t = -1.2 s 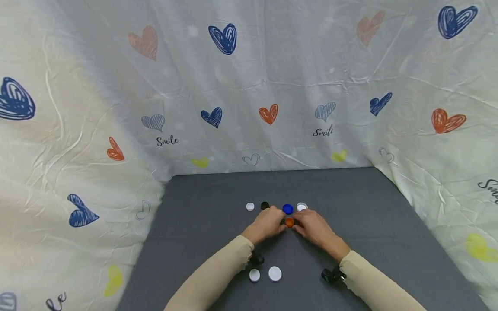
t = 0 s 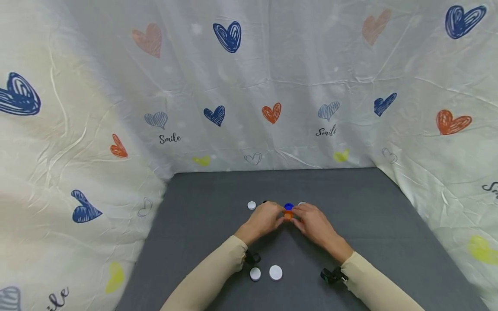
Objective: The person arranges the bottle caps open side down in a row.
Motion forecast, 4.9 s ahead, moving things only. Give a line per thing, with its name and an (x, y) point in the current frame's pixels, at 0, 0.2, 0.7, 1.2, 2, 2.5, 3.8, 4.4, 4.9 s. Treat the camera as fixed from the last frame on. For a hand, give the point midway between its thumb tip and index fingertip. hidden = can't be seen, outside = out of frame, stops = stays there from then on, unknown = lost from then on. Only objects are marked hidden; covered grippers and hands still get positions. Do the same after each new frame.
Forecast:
orange bottle cap: (288, 215) (286, 213) (281, 211) (275, 218) (277, 217) (272, 211) (278, 221) (290, 237) (296, 260)
left hand: (284, 217) (283, 214) (277, 213) (272, 220) (272, 218) (268, 213) (273, 222) (285, 238) (292, 260)
right hand: (289, 217) (287, 214) (282, 213) (276, 220) (276, 219) (279, 218) (278, 223) (290, 240) (295, 262)

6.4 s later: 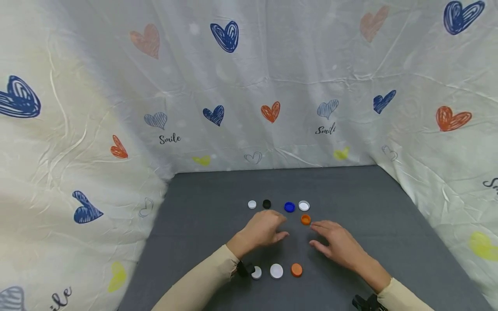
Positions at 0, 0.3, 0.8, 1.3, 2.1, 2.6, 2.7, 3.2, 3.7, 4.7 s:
orange bottle cap: (306, 219) (306, 219) (306, 219) (306, 219) (306, 220) (306, 217) (305, 216) (300, 211) (289, 209) (276, 215)
left hand: (286, 230) (291, 219) (296, 220) (298, 223) (301, 222) (300, 219) (300, 218) (296, 213) (285, 212) (272, 218)
right hand: (308, 236) (312, 223) (311, 217) (309, 218) (308, 221) (305, 218) (305, 217) (300, 212) (290, 212) (276, 217)

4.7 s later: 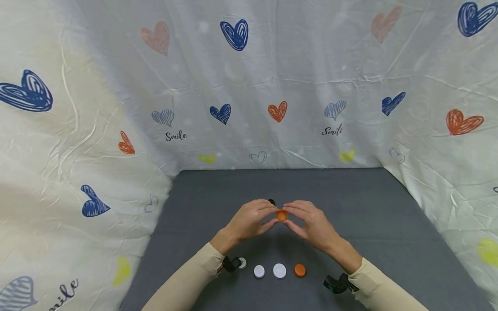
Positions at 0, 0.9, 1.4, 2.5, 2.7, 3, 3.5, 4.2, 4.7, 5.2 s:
orange bottle cap: (282, 215) (281, 211) (281, 217) (308, 232) (314, 240) (319, 254) (320, 265) stops
left hand: (277, 218) (277, 214) (277, 216) (303, 234) (310, 242) (313, 258) (312, 267) (304, 259) (282, 225) (259, 208)
right hand: (282, 217) (286, 215) (282, 218) (308, 234) (315, 242) (319, 256) (319, 267) (319, 258) (303, 228) (282, 210)

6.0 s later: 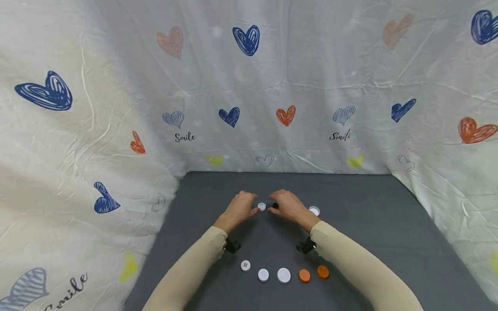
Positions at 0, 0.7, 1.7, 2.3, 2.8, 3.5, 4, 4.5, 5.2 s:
white bottle cap with green logo: (261, 206) (261, 206) (261, 206) (264, 205) (265, 206) (268, 218) stops
left hand: (257, 203) (257, 208) (258, 207) (260, 206) (261, 207) (263, 219) stops
right hand: (267, 204) (265, 208) (262, 207) (264, 206) (266, 208) (268, 219) stops

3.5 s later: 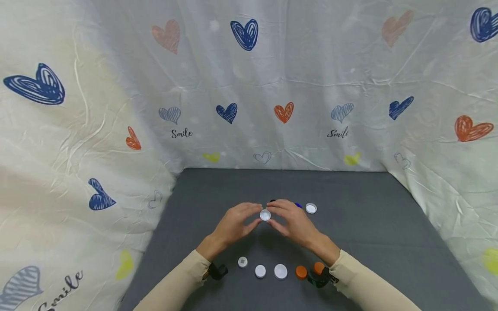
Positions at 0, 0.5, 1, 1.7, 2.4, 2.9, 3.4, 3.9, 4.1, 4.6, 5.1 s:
white bottle cap with green logo: (265, 215) (266, 215) (264, 213) (265, 215) (248, 220) (242, 232) (242, 238) stops
left hand: (260, 216) (261, 215) (261, 215) (261, 215) (244, 222) (238, 233) (238, 240) (235, 236) (237, 229) (247, 208) (262, 199)
right hand: (265, 216) (265, 215) (266, 216) (266, 216) (248, 222) (241, 234) (241, 240) (244, 239) (248, 232) (262, 209) (276, 199)

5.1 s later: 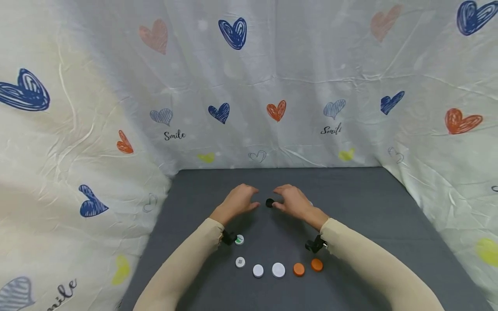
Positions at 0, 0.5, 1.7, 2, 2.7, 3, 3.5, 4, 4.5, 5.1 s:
black bottle cap: (269, 203) (269, 203) (270, 201) (269, 200) (265, 199) (263, 199) (261, 206) (261, 217) stops
left hand: (258, 199) (264, 201) (267, 203) (265, 201) (262, 200) (260, 201) (257, 208) (257, 218) stops
right hand: (271, 198) (273, 200) (271, 204) (269, 201) (266, 200) (264, 201) (262, 208) (261, 219) (264, 217) (266, 216)

